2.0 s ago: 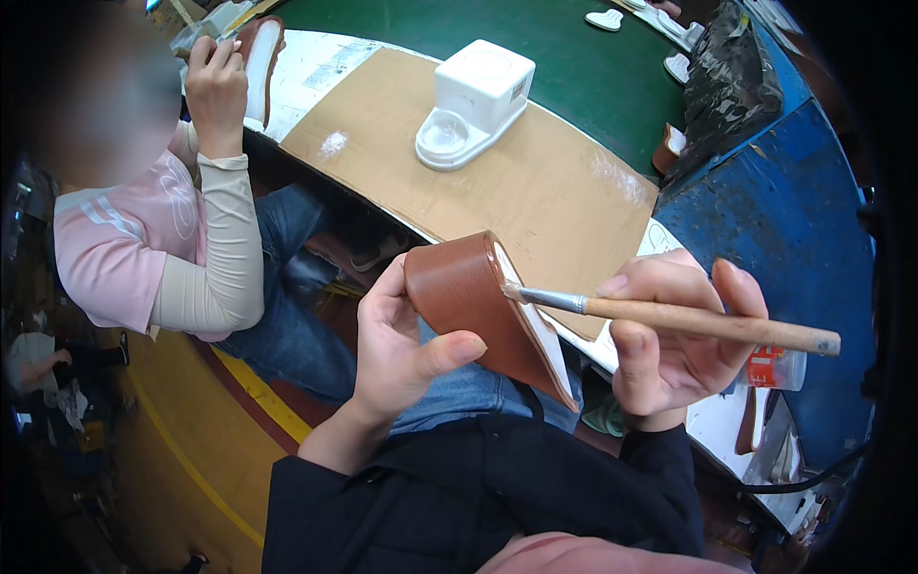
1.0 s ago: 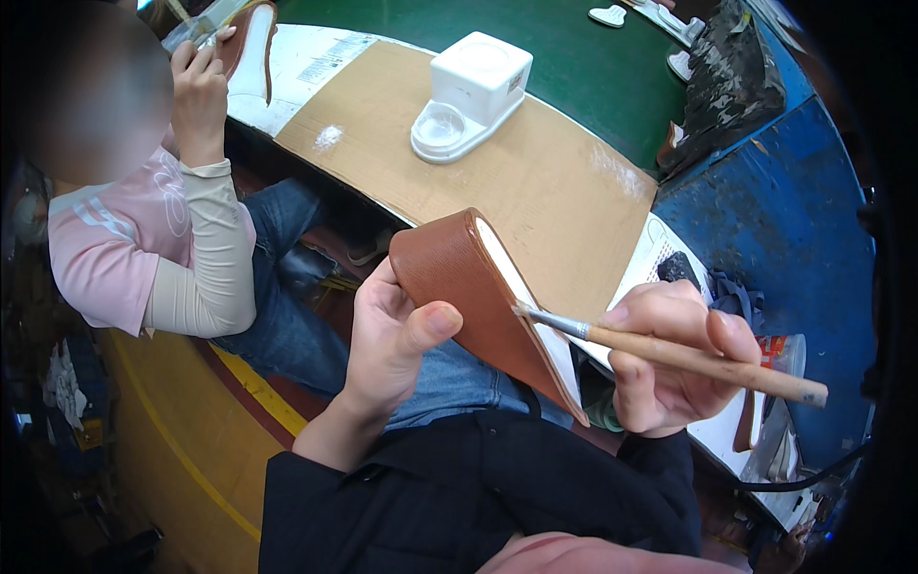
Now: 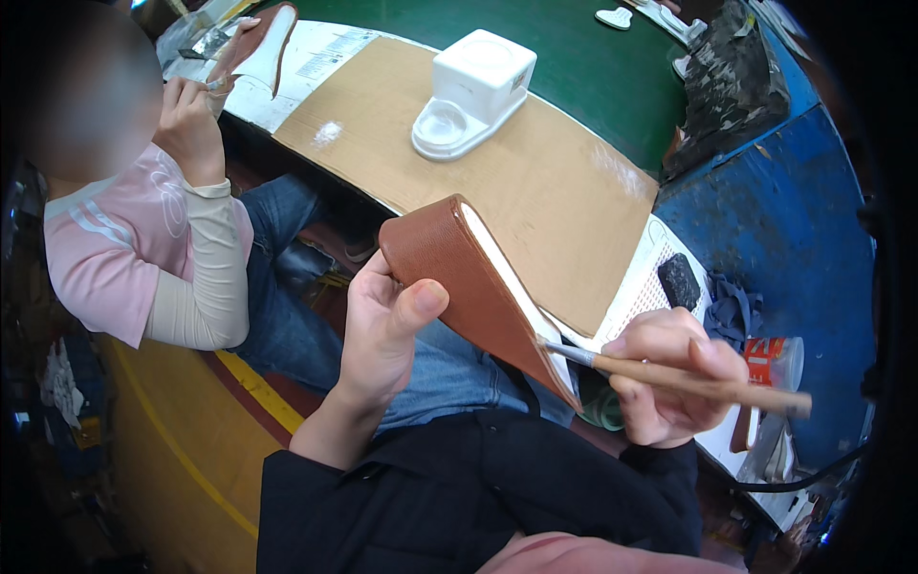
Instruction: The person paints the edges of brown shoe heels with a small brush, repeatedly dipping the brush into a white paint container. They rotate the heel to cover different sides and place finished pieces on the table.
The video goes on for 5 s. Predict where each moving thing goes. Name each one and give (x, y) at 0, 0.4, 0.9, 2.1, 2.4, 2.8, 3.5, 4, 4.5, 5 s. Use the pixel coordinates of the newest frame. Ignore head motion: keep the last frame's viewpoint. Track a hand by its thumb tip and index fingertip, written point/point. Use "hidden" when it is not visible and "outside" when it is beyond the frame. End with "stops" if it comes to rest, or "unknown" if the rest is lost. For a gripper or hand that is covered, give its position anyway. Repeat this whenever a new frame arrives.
small wooden-handled brush: (674, 377) (568, 107) (474, 93) (639, 272) (675, 284) (681, 315) (687, 352) (693, 384) (688, 417) (696, 256)
brown wedge shoe heel: (470, 293) (428, 284) (376, 282) (444, 264) (469, 278) (466, 264) (456, 245) (457, 240) (463, 227) (595, 168)
left hand: (430, 292)/(441, 235) (363, 245)/(412, 234) (365, 283)/(391, 251) (445, 309)/(439, 215) (474, 333)/(448, 217) (473, 330)/(428, 207) (449, 292)/(408, 194) (431, 254)/(414, 191) (423, 227)/(424, 187) (589, 169)/(545, 118)
right hand: (612, 374)/(701, 326) (540, 120)/(566, 90) (459, 108)/(472, 86) (628, 293)/(669, 197) (644, 303)/(717, 215) (637, 335)/(724, 236) (637, 370)/(733, 283) (638, 396)/(743, 339) (612, 418)/(722, 405) (694, 269)/(699, 217)

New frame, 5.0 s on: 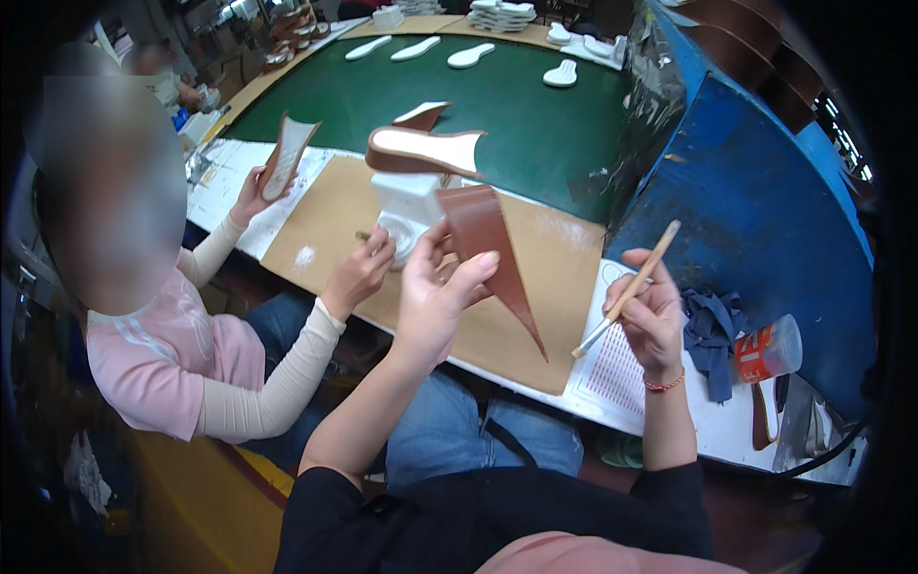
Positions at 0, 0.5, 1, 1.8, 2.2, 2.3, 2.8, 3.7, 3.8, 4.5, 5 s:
small wooden-handled brush: (630, 291) (634, 283) (626, 285) (623, 277) (564, 213) (518, 194) (415, 196) (455, 241) (479, 273) (549, 324) (572, 306)
brown wedge shoe heel: (491, 255) (551, 124) (527, 137) (536, 148) stops
brown wedge shoe heel: (423, 151) (423, 151) (423, 151) (429, 151) (393, 311) (387, 344) (335, 371) (373, 411) (384, 419) (412, 465) (420, 426)
left hand: (492, 255)/(460, 215) (565, 143)/(523, 113) (538, 160)/(514, 145) (400, 177)/(400, 139) (380, 301)/(416, 286) (362, 328)/(409, 321) (311, 380)/(361, 342) (375, 415)/(358, 337) (393, 426)/(376, 339) (431, 480)/(438, 410) (427, 438)/(414, 349)
right hand: (628, 305)/(627, 252) (632, 293)/(633, 257) (622, 297)/(624, 262) (622, 283)/(624, 252) (551, 222)/(561, 193) (503, 205)/(515, 177) (404, 217)/(410, 193) (440, 260)/(454, 197) (454, 300)/(474, 209) (519, 354)/(565, 209) (545, 324)/(611, 214)

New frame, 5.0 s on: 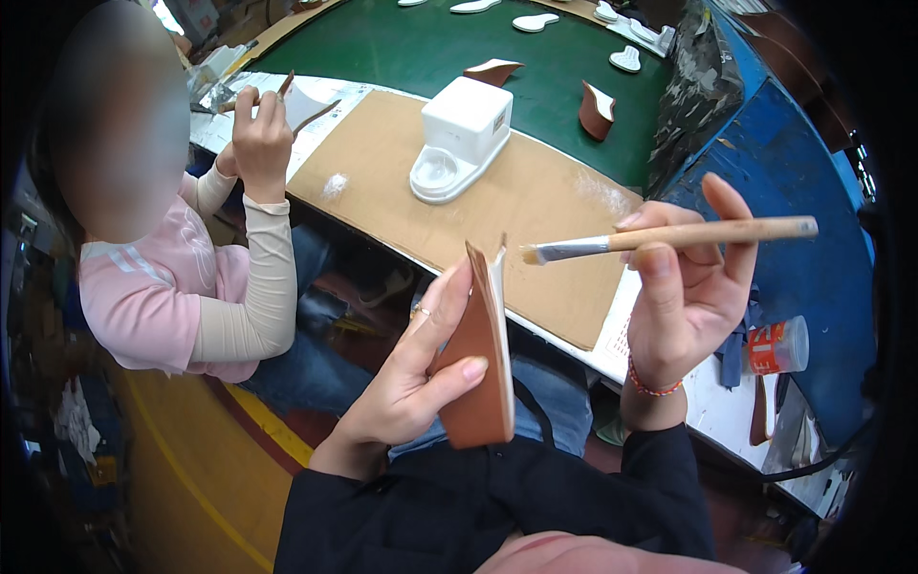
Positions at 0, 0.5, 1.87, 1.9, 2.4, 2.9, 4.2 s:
small wooden-handled brush: (668, 235) (656, 223) (653, 297) (653, 298) (653, 308) (652, 323) (473, 139)
brown wedge shoe heel: (480, 356) (496, 352) (501, 351) (501, 351) (497, 337) (491, 331) (457, 335)
left hand: (479, 373)/(477, 273) (499, 362)/(499, 264) (507, 356)/(476, 246) (506, 355)/(475, 246) (501, 339)/(468, 229) (492, 334)/(455, 223) (416, 339)/(441, 311)
right hand: (648, 246)/(704, 163) (617, 241)/(693, 148) (595, 311)/(703, 248) (594, 313)/(702, 250) (590, 322)/(691, 268) (589, 340)/(683, 278) (457, 152)/(468, 133)

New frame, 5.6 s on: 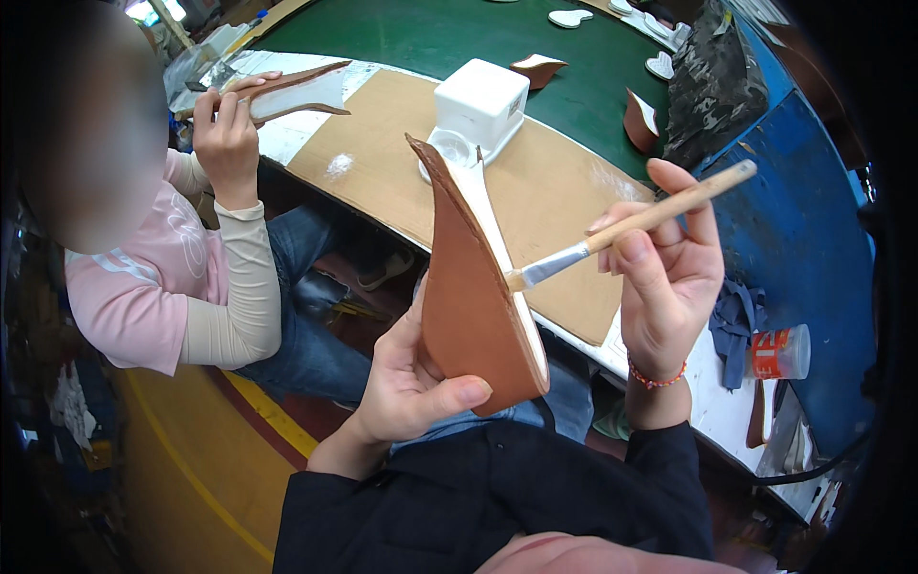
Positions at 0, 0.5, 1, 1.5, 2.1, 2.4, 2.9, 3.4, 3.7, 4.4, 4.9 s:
small wooden-handled brush: (634, 225) (672, 257) (679, 270) (686, 290) (696, 311) (700, 322) (704, 343) (702, 359) (670, 214) (469, 122) (484, 139)
brown wedge shoe heel: (476, 294) (488, 292) (487, 284) (481, 275) (484, 267) (486, 268) (500, 283) (517, 294) (500, 297) (460, 276) (420, 286)
left hand: (479, 395)/(457, 263) (499, 395)/(473, 265) (505, 386)/(465, 254) (505, 377)/(453, 244) (502, 347)/(451, 225) (494, 327)/(459, 227) (475, 288)/(490, 248) (467, 279)/(517, 267) (444, 271)/(494, 265) (462, 316)/(427, 254) (437, 333)/(383, 250)
right hand: (625, 241)/(651, 160) (649, 276)/(692, 178) (649, 289)/(697, 190) (644, 311)/(706, 219) (648, 333)/(711, 246) (645, 345)/(721, 269) (648, 355)/(739, 297) (647, 363)/(745, 316) (630, 228)/(667, 167) (458, 134)/(466, 116) (486, 137)/(489, 119)

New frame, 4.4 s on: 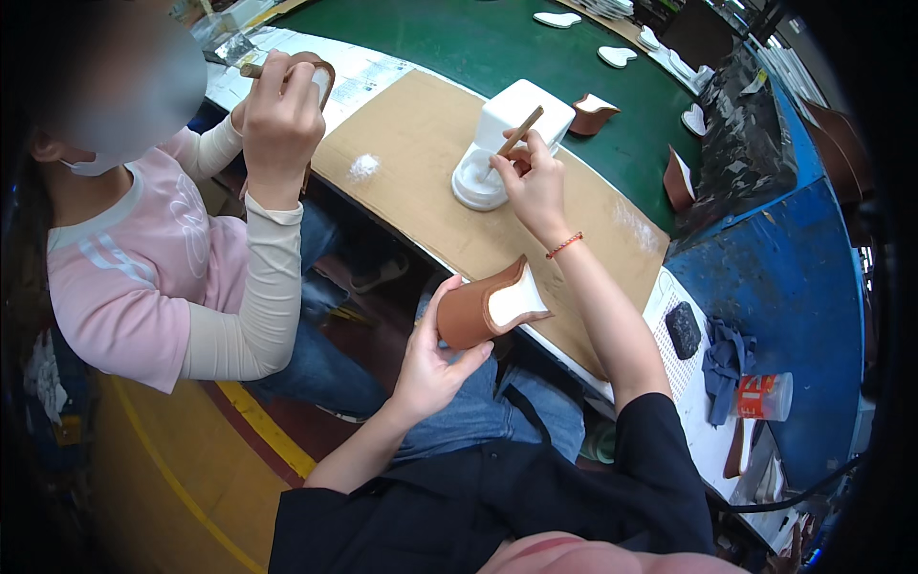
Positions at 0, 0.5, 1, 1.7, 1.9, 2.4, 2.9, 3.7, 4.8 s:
small wooden-handled brush: (511, 145) (539, 172) (689, 300) (735, 347) (739, 352) (737, 364) (733, 373) (730, 398) (712, 358)
brown wedge shoe heel: (489, 306) (462, 320) (539, 365) (563, 364) (561, 362) (569, 356) (579, 358) (575, 356) (524, 345)
left hand: (488, 346)/(457, 278) (475, 368)/(427, 277) (548, 417)/(528, 333) (558, 408)/(562, 326) (559, 411)/(552, 311) (573, 405)/(538, 287) (579, 390)/(548, 296) (564, 371)/(540, 292) (466, 316)/(491, 283)
right hand: (498, 155)/(508, 138) (546, 174)/(543, 151) (692, 309)/(705, 238) (728, 361)/(760, 278) (725, 369)/(766, 284) (704, 378)/(772, 303) (690, 383)/(770, 322) (676, 402)/(763, 367) (678, 380)/(716, 310)

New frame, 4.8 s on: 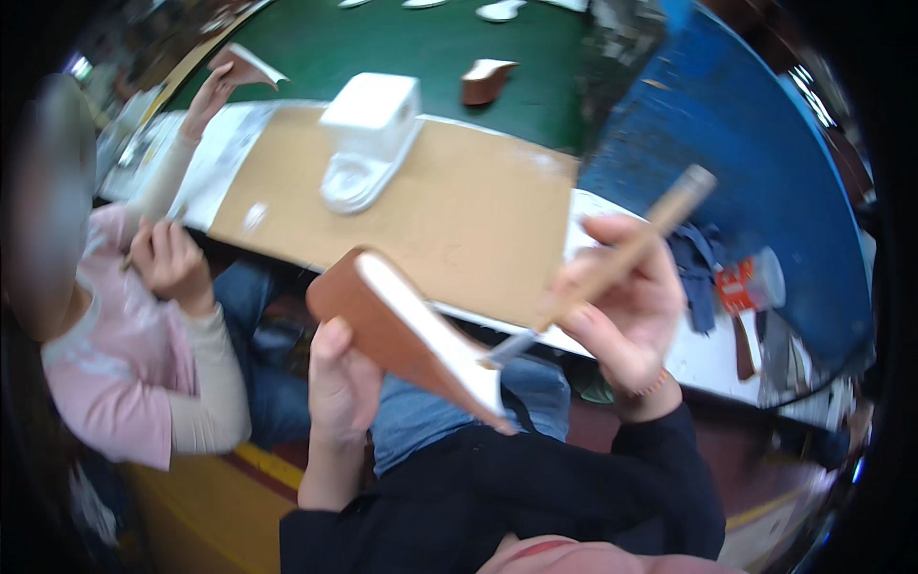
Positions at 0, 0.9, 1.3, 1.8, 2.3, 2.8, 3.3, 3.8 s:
small wooden-handled brush: (602, 276) (727, 302) (612, 202) (379, 134) (368, 133) (437, 229) (528, 281) (547, 275)
brown wedge shoe heel: (406, 330) (374, 350) (365, 348) (349, 359) (331, 355) (314, 330) (345, 325) (353, 322)
left hand: (326, 325)/(359, 282) (322, 326)/(367, 296) (322, 354)/(350, 321) (323, 367)/(339, 333) (307, 366)/(321, 331) (307, 360)/(287, 300) (361, 373)/(307, 284) (376, 376)/(308, 281)
right hand: (563, 317)/(584, 214) (736, 308)/(736, 299) (610, 202)/(619, 178) (366, 152)/(375, 127) (355, 156)/(365, 129) (417, 245)/(434, 164) (485, 324)/(517, 213) (496, 311)/(543, 193)

